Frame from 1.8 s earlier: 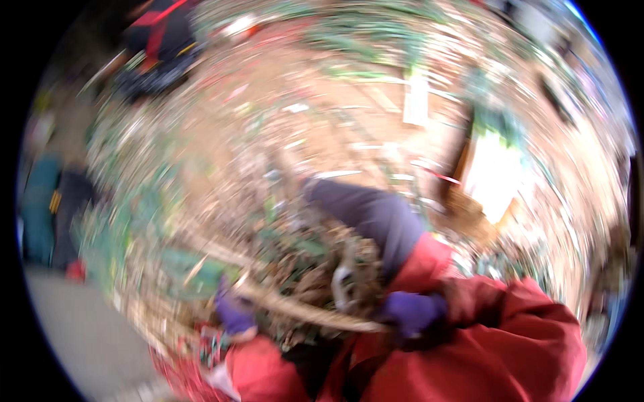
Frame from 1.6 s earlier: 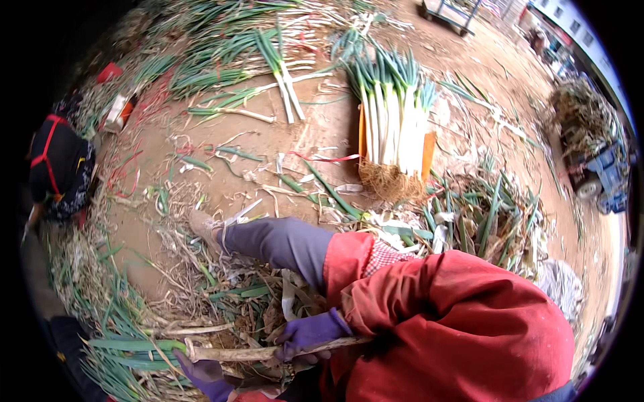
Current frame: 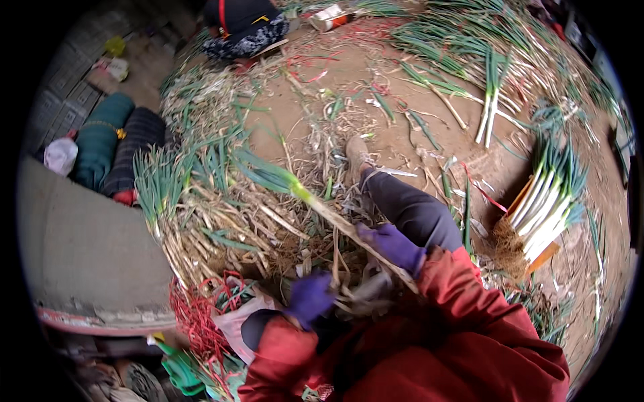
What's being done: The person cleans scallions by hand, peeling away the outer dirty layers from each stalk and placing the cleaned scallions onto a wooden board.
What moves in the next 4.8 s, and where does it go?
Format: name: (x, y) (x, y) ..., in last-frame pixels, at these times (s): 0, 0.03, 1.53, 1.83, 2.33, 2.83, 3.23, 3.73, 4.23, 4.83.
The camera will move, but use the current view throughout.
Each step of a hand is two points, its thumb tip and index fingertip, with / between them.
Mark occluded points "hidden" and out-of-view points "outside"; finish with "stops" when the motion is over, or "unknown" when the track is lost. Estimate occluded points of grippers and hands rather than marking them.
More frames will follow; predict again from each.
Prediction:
thick scallion with green leaves: (324, 210) (320, 213) (284, 252) (274, 258) (275, 258) (276, 260) (284, 257) (281, 257) (278, 255) (268, 262)
left hand: (337, 280)/(333, 271) (323, 275)/(318, 265) (237, 219)/(252, 220) (216, 225)/(228, 222) (215, 225)/(228, 224) (226, 220)/(237, 220) (229, 220)/(241, 220) (231, 217)/(241, 216) (226, 220)/(235, 218) (187, 233)/(194, 230)
right hand: (354, 232)/(359, 253) (360, 236)/(366, 258) (278, 243)/(280, 244) (366, 292)/(366, 287) (383, 309)/(378, 305) (263, 251)/(273, 247) (280, 242)/(286, 241) (269, 248)/(279, 246) (336, 283)/(342, 283) (375, 304)/(360, 281)

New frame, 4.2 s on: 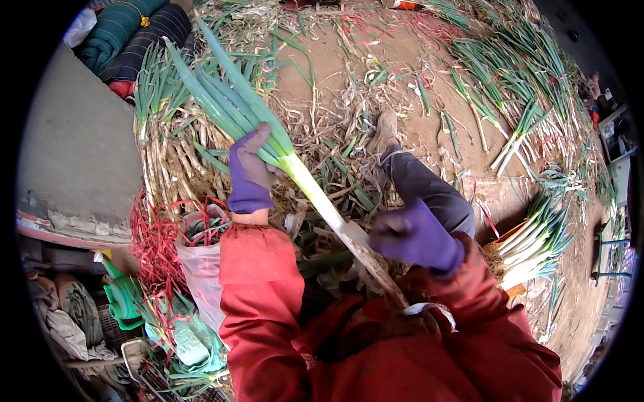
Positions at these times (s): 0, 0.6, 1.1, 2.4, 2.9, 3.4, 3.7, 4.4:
thick scallion with green leaves: (310, 189) (279, 195) (271, 200) (318, 231) (289, 179) (273, 171) (263, 178) (271, 184)
left hand: (266, 125)/(275, 128) (200, 126)/(209, 126) (205, 125)/(213, 126) (241, 125)/(242, 120) (214, 108)/(226, 104) (220, 108)/(224, 110) (201, 115)/(205, 117) (200, 112)/(207, 109)
right hand: (378, 242)/(384, 244) (398, 278)/(389, 249) (385, 294)/(382, 277) (383, 276)/(379, 271) (406, 256)/(380, 257) (377, 259)/(366, 233) (387, 271)/(384, 258) (371, 256)/(366, 251)

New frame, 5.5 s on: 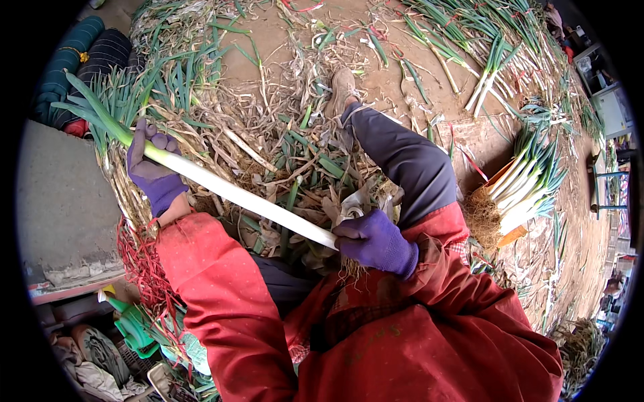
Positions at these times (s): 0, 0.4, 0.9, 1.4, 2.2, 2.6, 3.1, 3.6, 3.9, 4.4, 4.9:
thick scallion with green leaves: (216, 185) (216, 191) (221, 194) (218, 194) (221, 190) (221, 185) (221, 183) (226, 177) (251, 184) (503, 111) (535, 202)
left hand: (138, 134)/(144, 117) (136, 139)/(143, 122) (134, 141)/(144, 120) (126, 150)/(138, 117) (129, 145)/(141, 117) (134, 137)/(144, 116) (147, 127)/(152, 122) (162, 115)/(168, 110) (174, 114)/(183, 105) (487, 19)/(467, 6) (431, 127)/(422, 119)
right hand: (342, 243)/(336, 238) (348, 256)/(338, 246) (350, 255)/(337, 254) (352, 252)/(340, 251) (341, 259)/(336, 254) (347, 253)/(336, 243) (368, 217)/(371, 198) (324, 280)/(319, 267) (365, 288)/(352, 275) (478, 248)/(470, 236) (503, 214)/(500, 222)

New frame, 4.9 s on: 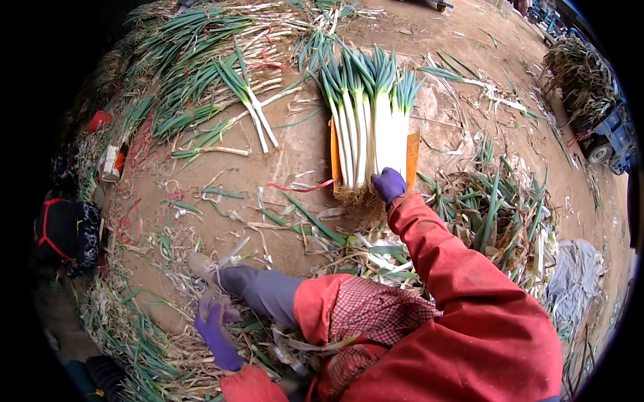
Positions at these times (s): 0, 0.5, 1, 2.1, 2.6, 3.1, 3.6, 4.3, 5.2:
thick scallion with green leaves: (381, 121) (372, 119) (347, 133) stops
slender scallion with green leaves: hidden hidden hidden (202, 360) (227, 396) (231, 388) (226, 389) (221, 396) (220, 398)
left hand: (213, 303)/(213, 291) (229, 346)/(228, 337) (235, 369)/(230, 358) outside/(239, 397) (200, 396)/(204, 382) (194, 397)/(198, 382) (195, 390)/(196, 380) (191, 394)/(196, 386) (192, 395)/(195, 392)
right hand: (373, 175)/(382, 180) (359, 183)/(374, 175) (286, 279)/(286, 259) (244, 360)/(241, 348) (312, 383)/(300, 383) (234, 379)/(249, 380) (225, 389)/(228, 385) (224, 393)/(224, 391) (238, 400)/(232, 398)

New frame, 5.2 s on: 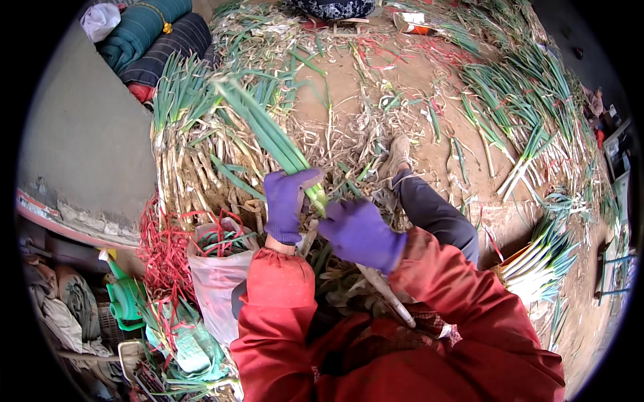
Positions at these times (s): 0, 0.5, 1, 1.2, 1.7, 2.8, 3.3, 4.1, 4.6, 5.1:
slender scallion with green leaves: (326, 213) (326, 214) (340, 206) (341, 201) (337, 205) (332, 206) (313, 199) (301, 202) (254, 215) (260, 223)
left hand: (315, 171)/(315, 174) (318, 168)/(318, 173) (315, 165)/(324, 164) (320, 163)/(325, 160) (321, 165)/(319, 164) (313, 167)/(314, 169) (285, 158)/(292, 165) (274, 140)/(281, 142) (198, 154)/(211, 151) (199, 153)/(222, 141)
right hand: (333, 239)/(330, 229) (325, 210)/(337, 202) (359, 233)/(346, 238) (363, 220)/(351, 231) (328, 192)/(338, 178) (338, 198)/(339, 205) (397, 276)/(400, 275) (352, 274)/(357, 268) (442, 352)/(437, 345) (346, 288)/(339, 274)

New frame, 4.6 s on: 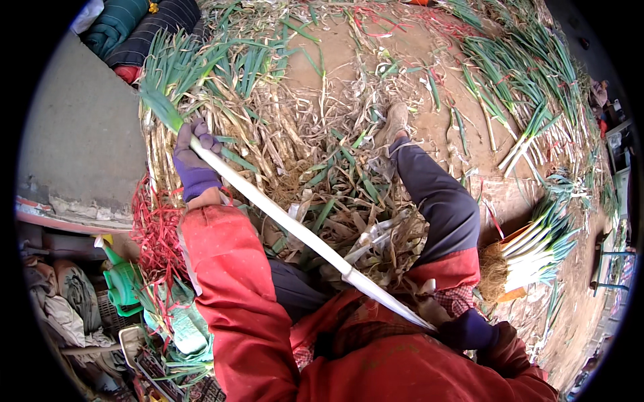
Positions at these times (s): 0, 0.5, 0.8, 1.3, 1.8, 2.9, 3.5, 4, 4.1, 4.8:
slender scallion with green leaves: (241, 185) (247, 193) (250, 190) (261, 186) (255, 196) (253, 187) (531, 162) (536, 262) (532, 243) (536, 246)
left hand: (182, 125)/(195, 120) (181, 123)/(205, 108) (189, 121)/(221, 97) (206, 114)/(241, 94) (175, 122)/(205, 102) (183, 126)/(197, 122) (459, 149)/(451, 121) (384, 163)/(382, 160) (367, 170)/(365, 167) (457, 182)/(454, 179)
right hand: (439, 332)/(434, 325) (337, 262)/(331, 247) (295, 237)/(295, 234) (308, 223)/(310, 235) (384, 279)/(390, 277) (396, 270)/(395, 251) (496, 272)/(486, 272) (506, 261)/(505, 263) (503, 244)/(495, 246) (495, 245)/(497, 248)

